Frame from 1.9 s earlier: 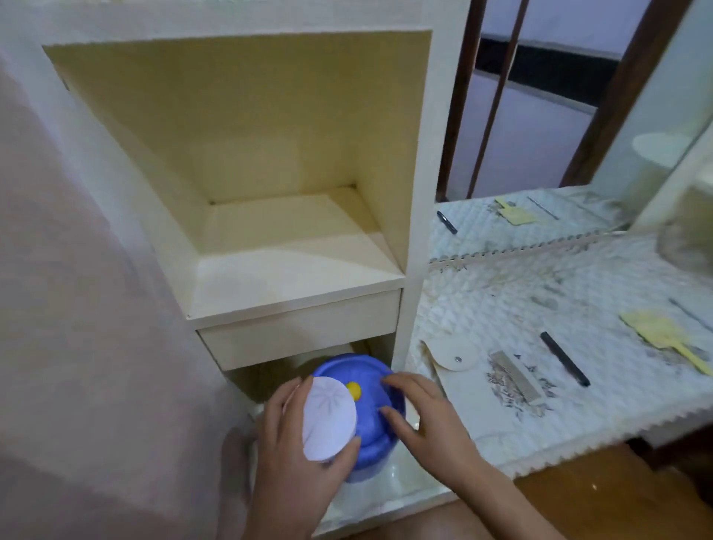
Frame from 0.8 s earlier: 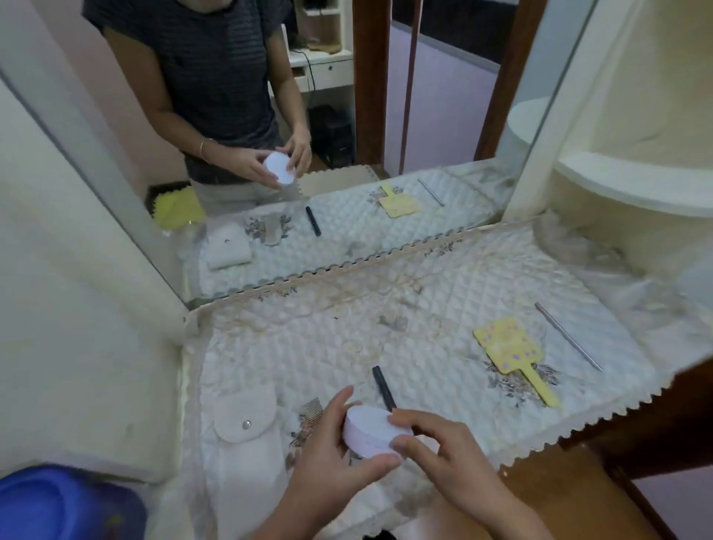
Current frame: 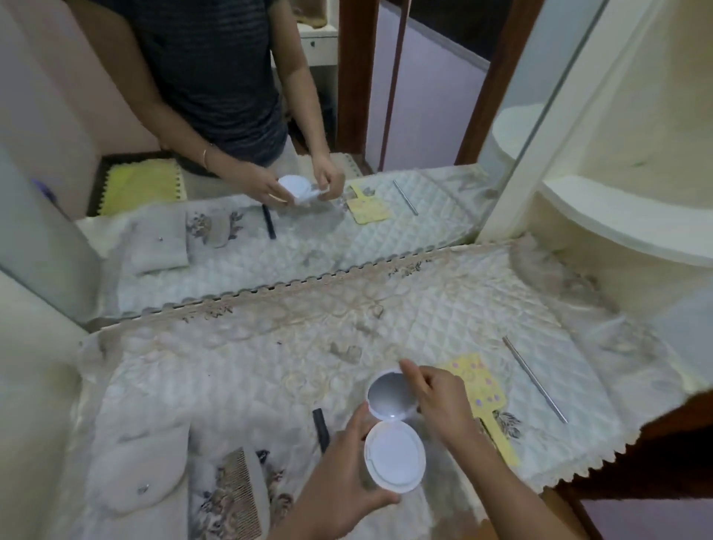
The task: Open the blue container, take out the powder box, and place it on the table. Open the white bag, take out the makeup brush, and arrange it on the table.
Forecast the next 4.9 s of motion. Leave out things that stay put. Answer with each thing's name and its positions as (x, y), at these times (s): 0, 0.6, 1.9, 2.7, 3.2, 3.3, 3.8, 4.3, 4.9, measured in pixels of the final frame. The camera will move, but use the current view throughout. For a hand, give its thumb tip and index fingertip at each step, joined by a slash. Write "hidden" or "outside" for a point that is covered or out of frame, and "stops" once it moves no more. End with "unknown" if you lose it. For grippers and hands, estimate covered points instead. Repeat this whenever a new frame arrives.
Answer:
round white powder compact: (394, 445) (406, 407) (401, 402) stops
slim silver cosmetic pencil: (535, 380) (535, 380) (546, 345) (553, 383) (545, 390) (545, 389) (535, 386) stops
small silver pencil cap: (509, 345) (509, 345) (523, 335) (505, 366) (510, 383) stops
black cosmetic pencil: (322, 431) (322, 431) (322, 431) (322, 431) (322, 431) (322, 431) (322, 431) (319, 446) (339, 446)
small black pencil cap: (319, 419) (319, 419) (319, 419) (319, 419) (319, 419) (319, 419) (319, 419) (319, 414) (358, 422)
left hand: (406, 491)/(392, 414) (420, 438)/(387, 397) (521, 323)/(530, 323) (515, 359)/(520, 361) (502, 367)/(494, 362) (489, 377)/(480, 371) (300, 469)/(298, 465) (325, 456)/(316, 458) (354, 442)/(339, 455)
right hand: (401, 360)/(428, 395) (402, 341)/(394, 351) (538, 350)/(551, 346) (530, 355)/(529, 353) (531, 370)/(523, 358) (534, 371)/(525, 359) (384, 419)/(378, 417) (315, 412)/(314, 402) (351, 411)/(354, 408)

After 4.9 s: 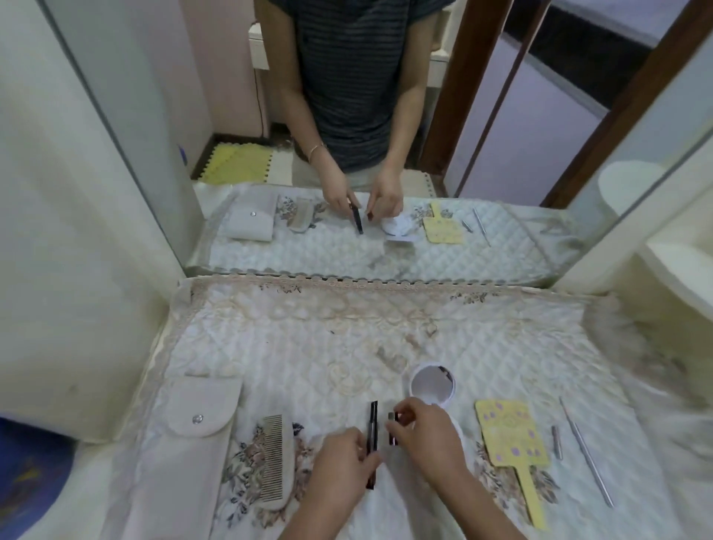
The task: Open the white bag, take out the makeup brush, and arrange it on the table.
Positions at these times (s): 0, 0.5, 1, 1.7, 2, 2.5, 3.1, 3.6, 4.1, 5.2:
white comb: (277, 461) (278, 446) (270, 474) stops
white brush pouch with snap flap: (187, 457) (187, 457) (182, 454) (189, 440) (214, 443) (221, 452) (206, 442) (221, 443) (184, 468) (145, 498)
silver makeup brush with narrow tip: hidden hidden hidden hidden hidden hidden hidden (255, 395) (238, 416) hidden
silver makeup brush with wide head: hidden hidden hidden hidden hidden hidden hidden (230, 391) (185, 403) (245, 417)
left hand: (385, 445)/(369, 452) (299, 476)/(287, 449) (252, 463)/(252, 435) (203, 430)/(191, 386) (221, 462)/(232, 416) (235, 459)/(210, 363) (218, 465)/(212, 403) (223, 469)/(227, 393) (193, 476)/(178, 412) (155, 472)/(134, 428)
right hand: (389, 415)/(392, 413) (393, 424)/(394, 409) (300, 402)/(294, 382) (206, 348)/(214, 372) (237, 310)/(239, 323) (281, 321)/(276, 320) (203, 424)/(204, 417) (253, 355)/(250, 350) (240, 365)/(238, 359) (256, 384)/(282, 364)

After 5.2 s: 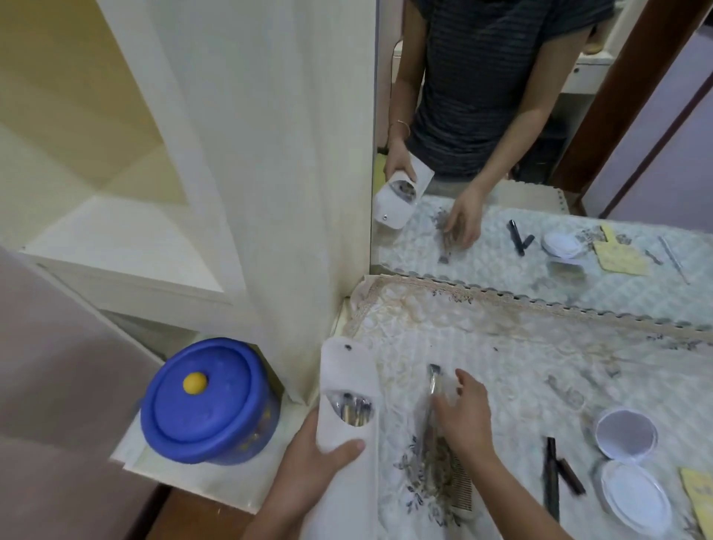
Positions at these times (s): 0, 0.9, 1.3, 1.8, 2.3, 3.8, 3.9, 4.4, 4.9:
white brush pouch with snap flap: (344, 462) (357, 450) (348, 452) (385, 454) (395, 441) (368, 434) (368, 434) (374, 428) (374, 428)
silver makeup brush with narrow tip: hidden (453, 402) (453, 402) (453, 402) (453, 402) (453, 402) (453, 402) (449, 418) (450, 422)
silver makeup brush with wide head: (429, 414) (429, 395) (429, 395) (429, 395) (429, 395) (429, 395) (429, 395) (429, 395) (414, 422)
silver makeup brush with small dark head: hidden (463, 386) (424, 428) hidden hidden (418, 462) (416, 461) (425, 453) (430, 449)
left hand: (366, 442)/(346, 399) (379, 450)/(351, 390) (365, 453)/(346, 401) (392, 417)/(396, 398) (399, 405)/(407, 416) (383, 418)/(360, 363) (386, 435)/(375, 388) (413, 464)/(401, 401) (422, 507)/(430, 425)
right hand: (435, 386)/(454, 371) (512, 340)/(510, 341) (410, 370)/(420, 349) (393, 397)/(381, 390) (419, 410)/(403, 402) (419, 413)/(418, 400) (425, 413)/(421, 400) (420, 475)/(423, 452) (451, 455)/(437, 455)

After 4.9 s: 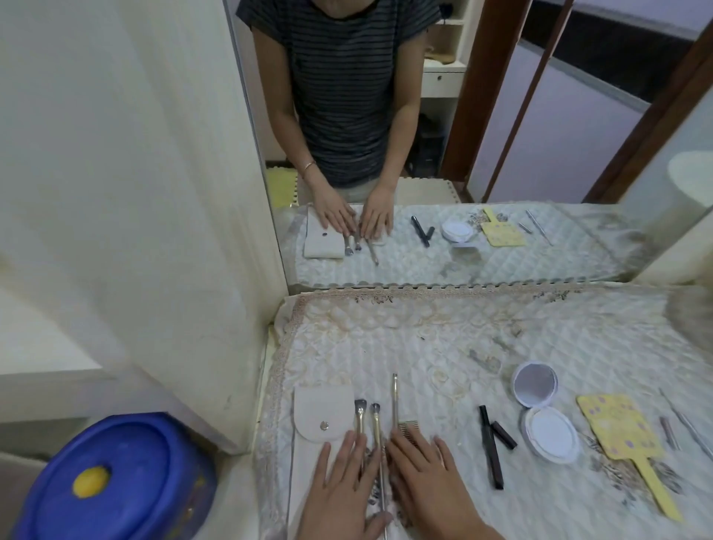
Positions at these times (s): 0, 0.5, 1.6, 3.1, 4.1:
black cosmetic pencil: (491, 448) (491, 448) (491, 448) (505, 445) (457, 434)
small black pencil cap: (504, 435) (504, 435) (504, 435) hidden (477, 438)
white comb: (411, 431) (411, 431) (411, 431) (440, 430) (432, 443)
silver makeup brush with narrow tip: (394, 421) (398, 454) (396, 419) (409, 447) (409, 447)
silver makeup brush with wide head: (360, 434) (370, 452) stops
silver makeup brush with small dark head: (380, 463) (380, 463) (382, 429) (396, 449) (396, 449)
left hand: (386, 514)/(376, 431) (363, 471)/(350, 430) (356, 468)/(337, 429) (474, 467)/(454, 442) (463, 454)/(444, 413)
right hand: (400, 454)/(389, 456) (403, 475)/(400, 437) (383, 455)/(383, 434) (486, 449)/(469, 419) (463, 435)/(455, 416)

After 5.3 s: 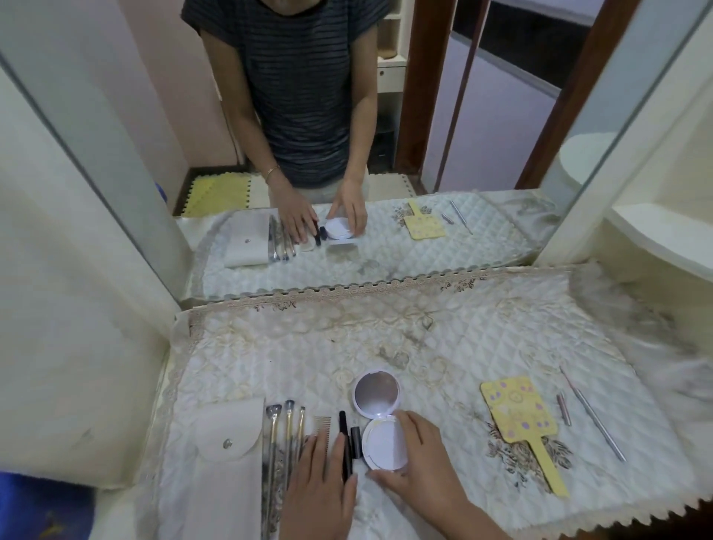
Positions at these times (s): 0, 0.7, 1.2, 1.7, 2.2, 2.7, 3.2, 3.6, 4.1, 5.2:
slim silver cosmetic pencil: (594, 415) (585, 400) (576, 430) (504, 436) (478, 441) (486, 431) (481, 400) (483, 410) (486, 424) (486, 424)
small silver pencil cap: (564, 409) (564, 409) (574, 405) (491, 410) (471, 415) stops
yellow hand mirror: (520, 413) (523, 407) (480, 418) (435, 427) (445, 428) (445, 428) (442, 427) (446, 428) (444, 423) (438, 422)
left hand: (350, 463)/(339, 443) (558, 472)/(538, 433) (500, 441)/(483, 422) (446, 459)/(442, 431) (410, 450)/(385, 421) (409, 443)/(380, 429) (450, 468)/(440, 448) (450, 474)/(433, 450) (455, 489)/(441, 457) (366, 426)/(372, 428)
right hand: (366, 467)/(393, 404) (585, 424)/(580, 399) (560, 402)/(560, 395) (492, 414)/(493, 412) (472, 411)/(472, 402) (479, 413)/(475, 400) (485, 422)/(465, 418) (484, 423)/(463, 410) (490, 433)/(467, 397) (438, 469)/(434, 422)

